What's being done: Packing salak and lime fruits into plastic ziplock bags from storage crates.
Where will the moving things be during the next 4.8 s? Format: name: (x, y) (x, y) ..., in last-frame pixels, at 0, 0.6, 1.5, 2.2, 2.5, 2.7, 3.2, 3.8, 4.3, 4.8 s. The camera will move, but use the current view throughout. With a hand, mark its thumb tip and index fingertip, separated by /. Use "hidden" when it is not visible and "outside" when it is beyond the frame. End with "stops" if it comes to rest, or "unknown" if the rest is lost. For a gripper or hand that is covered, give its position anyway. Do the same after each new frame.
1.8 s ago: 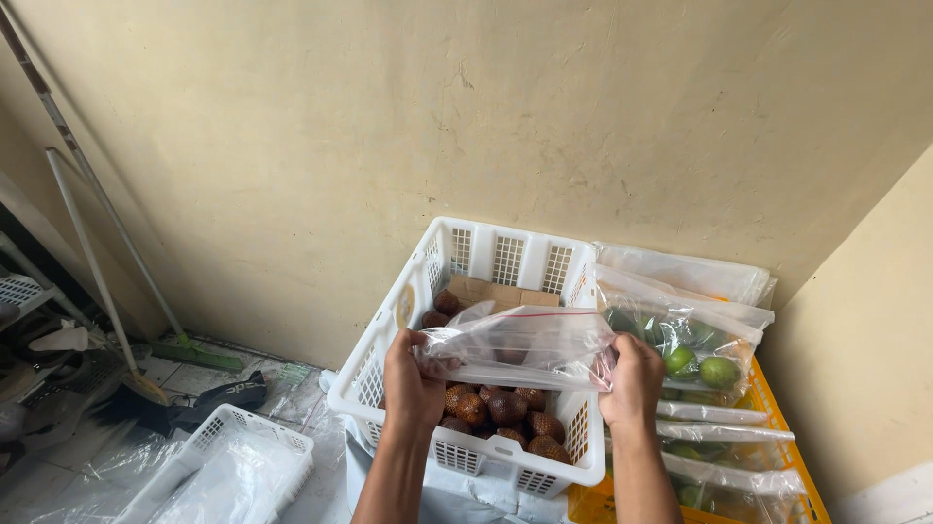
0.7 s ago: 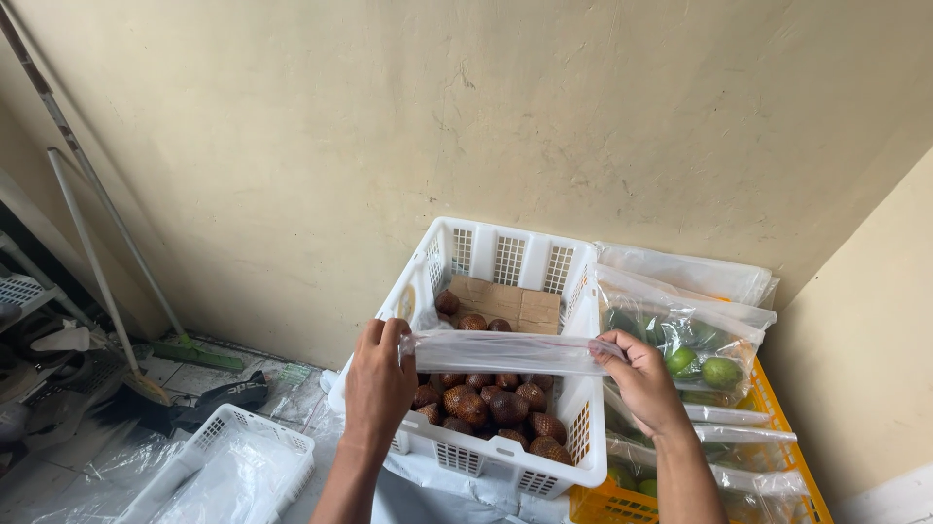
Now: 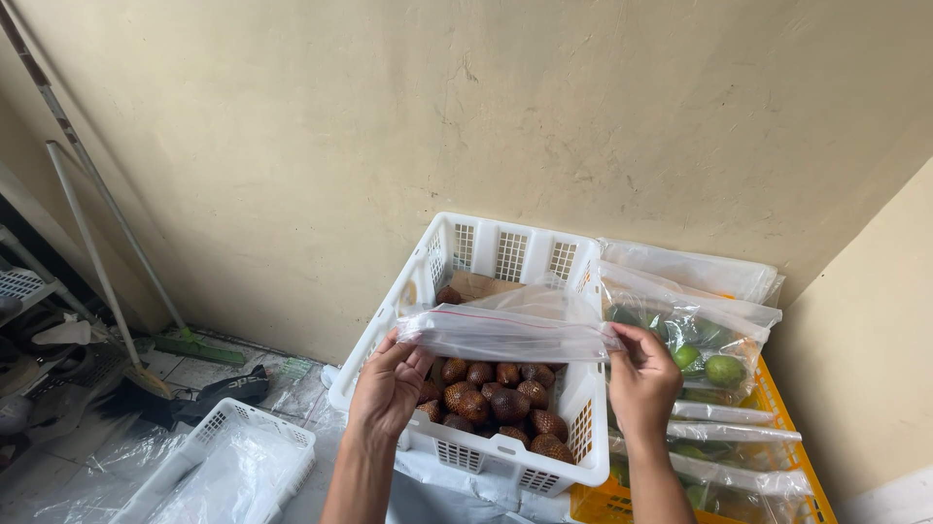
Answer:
clear ziplock bag with red seal: (507, 330) (514, 366) (521, 355) (498, 309) (499, 289) (497, 282) (504, 271) (509, 280) (503, 271) (500, 288)
dark brown salak fruit: (501, 326) (501, 326) hidden hidden hidden hidden hidden hidden (487, 313) (510, 277)
left hand: (415, 337)/(414, 320) (414, 341)/(417, 343) (476, 384)/(473, 341) (513, 371)/(510, 340) (473, 351)/(458, 317) (464, 319)/(458, 307) (460, 298)/(469, 291) (457, 298)/(468, 300) (453, 289)/(462, 288) (463, 292)/(475, 303)
right hand: (607, 340)/(613, 326) (625, 362)/(641, 367) (588, 337)/(598, 323) (525, 362)/(522, 284) (510, 323)/(527, 259) (506, 314)/(526, 259) (482, 306)/(477, 308) (498, 336)/(490, 316) (492, 327)/(493, 309) (512, 291)/(516, 269)

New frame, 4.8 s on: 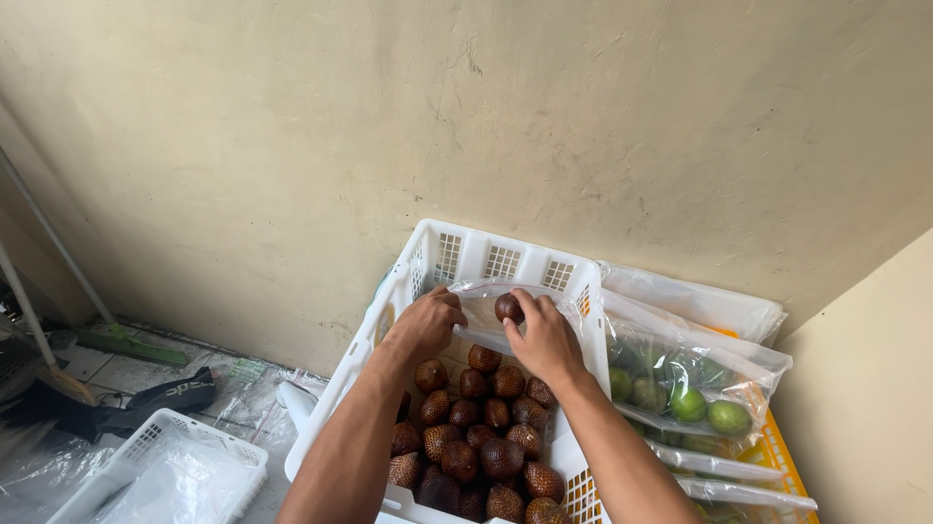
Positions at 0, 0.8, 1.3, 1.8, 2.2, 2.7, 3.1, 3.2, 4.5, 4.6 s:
clear ziplock bag with red seal: (493, 313) (514, 310) (512, 309) (510, 309) (506, 311) (486, 323) (489, 328) (491, 331) (504, 328) (506, 328)
dark brown salak fruit: (509, 307) hidden hidden hidden hidden hidden hidden hidden (536, 346) (536, 346)
brown scaly salak fruit: (484, 357) (484, 357) (478, 356) (474, 355) (472, 370) (514, 318) (499, 332) (503, 332) (508, 347) (508, 347)
left hand: (451, 316)/(463, 328) (452, 311)/(462, 315) (457, 311)/(462, 324) (452, 308)/(460, 320) (448, 308)/(456, 318) (448, 314)/(453, 313) (443, 327)/(452, 332) (442, 332)/(452, 338) (450, 313)/(461, 301) (450, 316)/(462, 301)
right hand: (509, 321)/(513, 295) (475, 327)/(469, 332) (480, 352)/(471, 346) (488, 370)/(478, 348) (466, 392)/(465, 352) (507, 337)/(511, 302) (496, 352)/(497, 321) (506, 347)/(503, 324) (462, 390)/(471, 384) (464, 390)/(467, 376)

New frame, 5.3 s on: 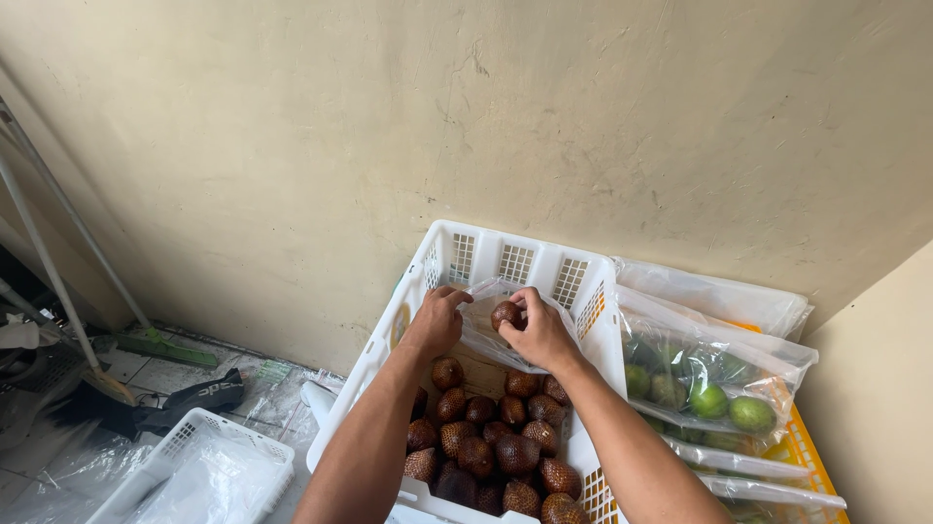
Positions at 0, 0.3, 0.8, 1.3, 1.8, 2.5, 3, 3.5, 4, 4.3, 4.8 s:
clear ziplock bag with red seal: (503, 325) (517, 319) (516, 323) (515, 325) (502, 328) (511, 321) (503, 340) (494, 319) (486, 334) (483, 333) (488, 325)
dark brown salak fruit: (548, 342) (548, 342) (548, 342) (548, 342) hidden hidden (547, 346) (540, 335) (532, 340) stops
brown scaly salak fruit: (520, 343) (520, 343) (520, 343) (520, 343) (520, 343) (521, 346) (522, 347) (514, 348) (506, 350) stops
reddish brown salak fruit: (506, 316) (495, 337) hidden hidden hidden hidden (489, 350) (484, 355) (475, 366) stops
brown pointed salak fruit: (448, 374) (448, 374) (448, 374) (452, 374) (513, 317) (484, 335) (463, 340) (449, 347) (442, 365) (436, 364) (443, 362)
left hand: (454, 312)/(471, 300) (456, 311)/(475, 302) (454, 308)/(472, 301) (454, 310)/(470, 301) (454, 309)/(471, 298) (467, 314)/(470, 278) (466, 322)/(448, 324) (452, 263)/(449, 277) (431, 300)/(433, 290) (406, 293)/(406, 291) (437, 281)/(438, 288)
right hand: (502, 329)/(514, 303) (509, 347)/(489, 335) (478, 358)/(467, 367) (473, 374)/(472, 383) (530, 316)/(523, 313) (498, 342)/(482, 332) (542, 343)/(565, 322) (555, 296)/(569, 282) (564, 320)/(557, 298) (567, 309)/(568, 300) (572, 285)/(557, 283)

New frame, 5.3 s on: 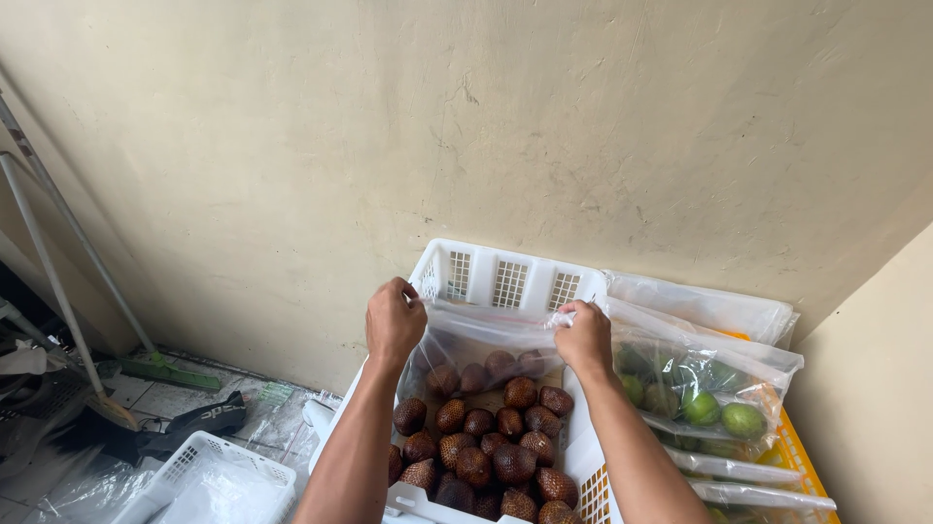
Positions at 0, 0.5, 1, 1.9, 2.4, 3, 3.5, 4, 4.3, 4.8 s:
clear ziplock bag with red seal: (487, 349) (484, 341) (475, 344) (487, 346) (488, 345) (484, 345) (490, 338) (488, 355) (489, 359) (516, 369)
dark brown salak fruit: (532, 362) hidden hidden (529, 362) (528, 365) (527, 362) (528, 364) (533, 369) (534, 376) (542, 394)
brown scaly salak fruit: (500, 367) (500, 368) (501, 368) (501, 370) (498, 367) (498, 367) (500, 368) (509, 379) (504, 385) (511, 410)
reddish brown salak fruit: (474, 378) (475, 385) (472, 388) (474, 385) (471, 384) (471, 385) (474, 384) (476, 390) (471, 395) (474, 408)
brown pointed salak fruit: (442, 380) (438, 385) (439, 388) (440, 389) (436, 386) (441, 386) (440, 388) (442, 392) (437, 399) (443, 413)
left hand: (415, 306)/(417, 300) (429, 294)/(430, 294) (445, 299)/(442, 304) (413, 300)/(420, 297) (410, 293)/(402, 293) (411, 296)/(409, 296) (435, 279)/(437, 283) (403, 315)/(414, 300) (392, 316)/(394, 305) (437, 339)/(435, 332)
right hand: (564, 327)/(561, 313) (553, 326)/(555, 313) (536, 329)/(527, 311) (569, 315)/(560, 303) (574, 315)/(580, 313) (570, 309)/(576, 316) (582, 294)/(580, 298) (579, 331)/(567, 316) (603, 317)/(596, 321) (613, 357)/(610, 351)

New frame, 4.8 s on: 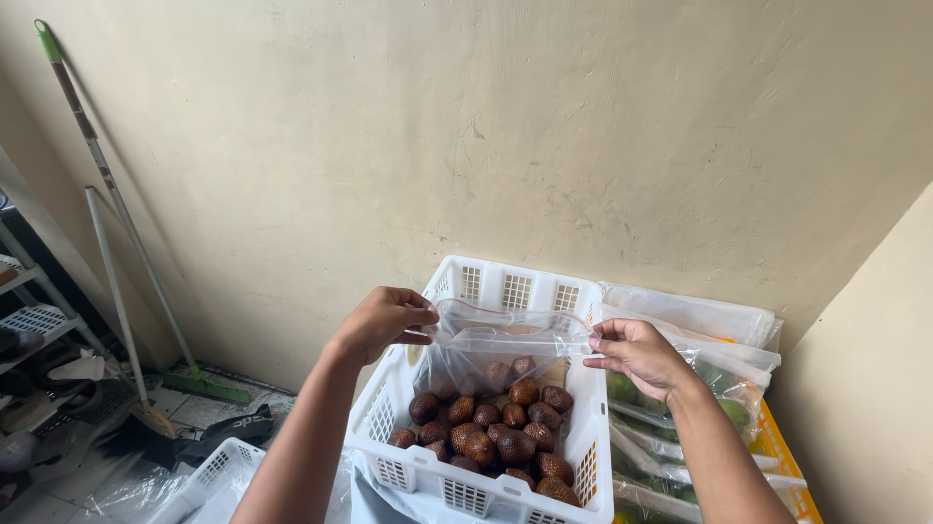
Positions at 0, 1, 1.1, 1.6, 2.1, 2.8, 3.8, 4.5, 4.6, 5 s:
clear ziplock bag with red seal: (504, 349) (513, 344) (515, 341) (510, 358) (516, 355) (517, 363) (503, 345) (501, 343) (504, 345) (508, 347)
dark brown salak fruit: (523, 367) hidden hidden hidden hidden hidden (528, 367) (550, 409) stops
brown scaly salak fruit: (496, 376) hidden hidden hidden hidden hidden (502, 376) (518, 411) stops
reddish brown salak fruit: (469, 381) hidden hidden hidden hidden hidden (474, 385) (482, 415) stops
brown pointed salak fruit: (443, 384) hidden hidden hidden hidden hidden (447, 391) (442, 414) stops
left hand: (438, 320)/(437, 317) (437, 325)/(433, 315) (436, 330)/(437, 314) (433, 327)/(422, 315) (424, 347)/(430, 331) (421, 331)/(433, 320) (413, 305)/(418, 299) (397, 261)/(386, 260) (400, 267)/(388, 265) (424, 304)/(416, 290)
right hand: (587, 342)/(586, 339) (600, 346)/(594, 335) (606, 350)/(593, 338) (611, 353)/(616, 334) (637, 360)/(638, 341) (644, 365)/(641, 364) (641, 309)/(635, 308) (651, 277)/(652, 251) (649, 280)/(643, 267) (616, 313)/(617, 296)

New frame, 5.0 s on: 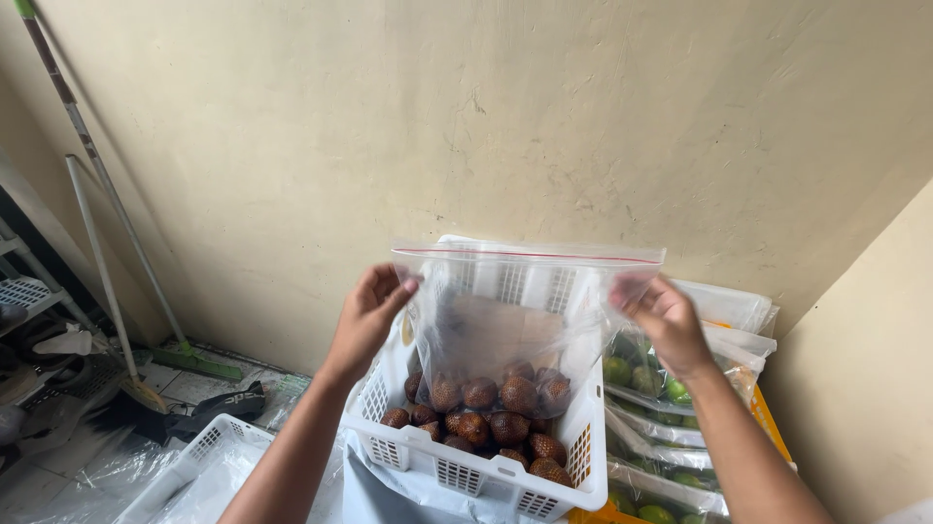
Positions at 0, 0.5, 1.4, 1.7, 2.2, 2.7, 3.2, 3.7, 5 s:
clear ziplock bag with red seal: (506, 327) (502, 331) (503, 352) (500, 342) (488, 343) (492, 355) (489, 347) (482, 349) (497, 362)
dark brown salak fruit: (553, 390) (551, 392) (555, 388) (557, 387) (550, 384) (554, 399) (556, 391) (543, 369) (555, 389)
brown scaly salak fruit: (516, 393) (516, 394) (520, 389) (521, 388) (515, 384) (516, 388) (517, 392) (509, 374) (520, 387)
left hand: (421, 281)/(413, 267) (419, 322)/(422, 322) (429, 317)/(423, 317) (420, 302)/(426, 315) (412, 298)/(415, 306) (433, 307)/(419, 345) (422, 334)/(423, 347) (430, 323)/(426, 339) (423, 326)/(419, 325)
right hand: (617, 295)/(618, 277) (573, 352)/(573, 345) (600, 323)/(581, 314) (576, 290)/(570, 301) (563, 332)/(558, 311) (552, 286)/(548, 290) (544, 337)/(572, 313) (569, 357)/(569, 301) (591, 337)/(592, 318)

